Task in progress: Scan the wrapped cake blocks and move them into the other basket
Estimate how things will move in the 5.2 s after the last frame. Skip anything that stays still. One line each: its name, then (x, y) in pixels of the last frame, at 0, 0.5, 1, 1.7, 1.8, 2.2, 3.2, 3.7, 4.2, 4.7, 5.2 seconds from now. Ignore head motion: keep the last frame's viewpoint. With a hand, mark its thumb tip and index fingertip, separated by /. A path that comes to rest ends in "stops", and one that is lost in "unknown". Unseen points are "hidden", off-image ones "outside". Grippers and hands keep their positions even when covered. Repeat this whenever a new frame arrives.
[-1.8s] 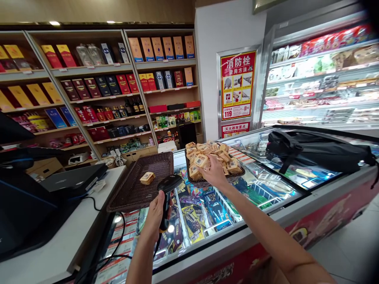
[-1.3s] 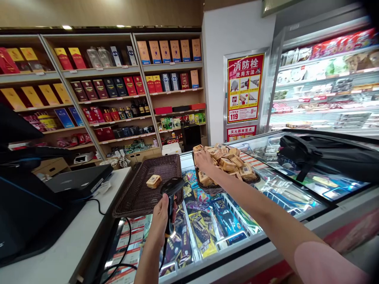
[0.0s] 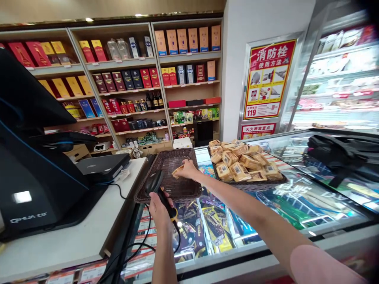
black handheld barcode scanner: (155, 184) (206, 185) (228, 191) (213, 183) (211, 182) (205, 181) (188, 185) (186, 167) (182, 173) (182, 170) (174, 170)
wrapped cake block: (178, 171) (246, 178) (276, 187) (274, 142) (268, 141) (262, 142) hidden hidden hidden hidden hidden
left hand: (152, 192)/(164, 190) (199, 193)/(208, 201) (222, 198)/(224, 212) (208, 189)/(211, 200) (206, 188)/(210, 198) (200, 186)/(207, 193) (179, 188)/(195, 193) (177, 167)/(191, 175) (174, 175)/(189, 179) (175, 175)/(186, 176) (165, 173)/(180, 175)
right hand: (174, 176)/(182, 164) (246, 178)/(236, 164) (273, 186)/(252, 169) (265, 143)/(267, 141) (257, 141)/(261, 139) (255, 143)/(254, 143) (196, 199)/(195, 196) (196, 198)/(195, 183) (211, 184)/(206, 178) (225, 172)/(225, 164) (236, 172)/(243, 166)

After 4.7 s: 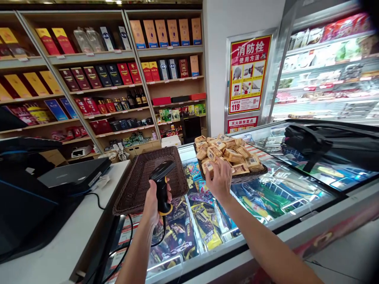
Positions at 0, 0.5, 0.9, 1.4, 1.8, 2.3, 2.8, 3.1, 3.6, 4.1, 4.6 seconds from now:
black handheld barcode scanner: (162, 173) (153, 174) (153, 174) (148, 175) (150, 179) (156, 177) (143, 176) (145, 176) (153, 174) stops
wrapped cake block: (223, 162) (222, 165) (217, 159) (178, 165) (178, 172) (178, 171) (174, 184) (134, 199) stops
wrapped cake block: (207, 166) (207, 166) (207, 166) (207, 166) (207, 166) (207, 166) (207, 166) (207, 166) (205, 166) (196, 161) (176, 169)
left hand: (153, 179)/(168, 179) (142, 179)/(160, 179) (141, 180)/(161, 181) (136, 179)/(156, 182) (139, 181)/(155, 189) (146, 182)/(159, 190) (131, 180)/(151, 184) (133, 179)/(152, 186) (142, 179)/(159, 184) (144, 179)/(160, 184) (148, 182)/(157, 189)
right hand: (208, 170)/(208, 162) (220, 168)/(226, 162) (216, 163)/(222, 154) (178, 173)/(184, 161) (181, 177)/(185, 164) (179, 178)/(184, 166) (172, 187)/(178, 178) (171, 185)/(169, 174) (198, 167)/(208, 163) (192, 164)/(197, 156) (178, 175)/(183, 165)

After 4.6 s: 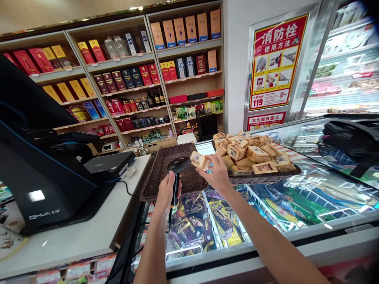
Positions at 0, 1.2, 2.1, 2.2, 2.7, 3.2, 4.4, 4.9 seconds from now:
black handheld barcode scanner: (178, 166) (173, 165) (178, 175) (180, 174) (187, 178) (175, 173) (179, 154) (193, 174)
wrapped cake block: (200, 161) (175, 184) stops
wrapped cake block: (236, 151) (237, 150) (213, 163) (213, 165) (214, 165) (210, 169) (190, 185) (190, 185)
wrapped cake block: (258, 154) (258, 154) (258, 154) (258, 154) (258, 154) (258, 154) hidden (212, 167)
left hand: (173, 171)/(180, 179) (170, 171)/(177, 182) (172, 180)/(183, 187) (174, 181)/(184, 186) (181, 183)/(189, 189) (168, 180)/(180, 187) (175, 152)/(183, 166) (191, 181)/(191, 194)
right hand: (199, 168)/(204, 158) (237, 155)/(238, 148) (211, 170)/(215, 158) (212, 171)/(213, 159) (214, 172)/(213, 159) (211, 176)/(211, 162) (234, 146)/(239, 139) (211, 175)/(209, 162)

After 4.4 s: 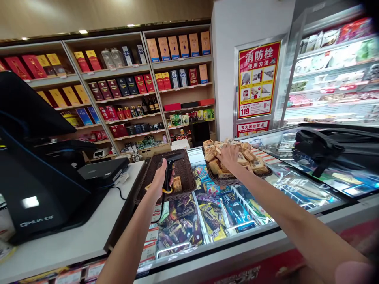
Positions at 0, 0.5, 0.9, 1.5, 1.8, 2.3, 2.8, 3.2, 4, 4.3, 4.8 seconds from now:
black handheld barcode scanner: (171, 162) (181, 179) (171, 180) (164, 181) (177, 178) (187, 183) (199, 185) (172, 188) (169, 185) (179, 186) (183, 186)
wrapped cake block: hidden (196, 172) (192, 176) (186, 185) stops
wrapped cake block: hidden hidden hidden hidden hidden (225, 169) (223, 176) (198, 178) (190, 175) stops
wrapped cake block: hidden hidden hidden hidden hidden hidden hidden hidden (242, 162) (244, 163) (234, 162)
left hand: (167, 160)/(174, 172) (179, 184)/(180, 196) (168, 184)/(174, 200) (159, 183)/(169, 198) (171, 179)/(180, 193) (184, 187)/(188, 200) (197, 192)/(198, 204) (167, 195)/(176, 204) (164, 190)/(174, 200) (175, 190)/(184, 201) (179, 191)/(186, 202)
right hand: (219, 154)/(224, 148) (199, 180)/(197, 168) (194, 182)/(194, 173) (219, 158)/(222, 151) (234, 161)/(241, 156) (219, 174)/(224, 163) (216, 181)/(219, 169) (197, 182)/(201, 172) (236, 170)/(248, 162) (239, 167)/(252, 157) (235, 171)/(236, 160)

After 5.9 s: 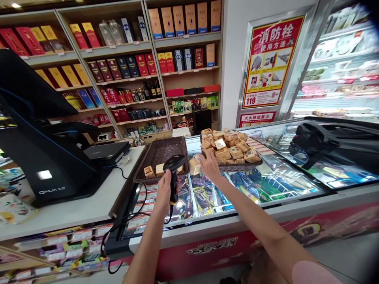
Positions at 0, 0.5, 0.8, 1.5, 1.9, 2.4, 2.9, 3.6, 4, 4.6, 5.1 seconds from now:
black handheld barcode scanner: (174, 164) (171, 167) (169, 167) (186, 168) (184, 170) (144, 172) (156, 167) (169, 165) (175, 164) (199, 163) (203, 164)
wrapped cake block: (195, 166) (194, 163) (194, 173) (210, 164) (209, 165) (173, 156) (166, 154) stops
wrapped cake block: hidden hidden hidden hidden hidden hidden hidden (218, 151) (221, 151) (226, 156) (223, 157)
left hand: (169, 170)/(175, 180) (166, 171)/(174, 180) (165, 171)/(173, 180) (179, 173)/(185, 184) (178, 176)/(182, 186) (136, 177)/(150, 185) (150, 171)/(162, 180) (165, 169)/(172, 180) (170, 168)/(178, 180) (197, 168)/(199, 178) (200, 170)/(201, 181)
right hand: (200, 162)/(196, 155) (192, 175)/(193, 164) (195, 183)/(193, 173) (220, 168)/(210, 154) (218, 169)/(211, 156) (167, 157)/(176, 152) (211, 148)/(217, 142) (220, 156)/(220, 149) (219, 159)/(225, 149) (222, 162)/(229, 153) (221, 163)/(227, 154)

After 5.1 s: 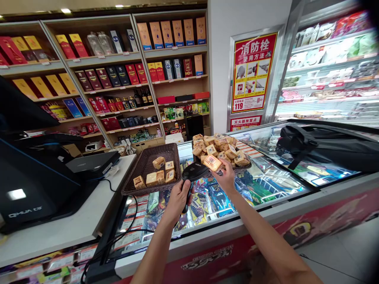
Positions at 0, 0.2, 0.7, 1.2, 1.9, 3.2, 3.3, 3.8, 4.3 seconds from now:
black handheld barcode scanner: (193, 172) (184, 175) (137, 186) (150, 178) (163, 175) (175, 179) (170, 180) (129, 188) (161, 177)
wrapped cake block: (213, 163) (204, 164) (163, 165) (159, 166) stops
wrapped cake block: (211, 150) (211, 150) (211, 150) (211, 149) (209, 147) (194, 167) (191, 169) (150, 167) (153, 162)
left hand: (190, 179)/(192, 190) (181, 182)/(183, 192) (129, 193)/(143, 198) (146, 184)/(156, 191) (160, 181)/(168, 191) (172, 186)/(176, 196) (166, 187)/(170, 197) (122, 196)/(139, 202) (156, 183)/(166, 188)
right hand: (212, 169)/(218, 159) (206, 171)/(210, 160) (164, 168)/(170, 161) (199, 155)/(204, 147) (207, 152)/(217, 142) (197, 173)/(202, 161) (194, 174)/(198, 162) (154, 172)/(159, 163) (204, 158)/(206, 152)

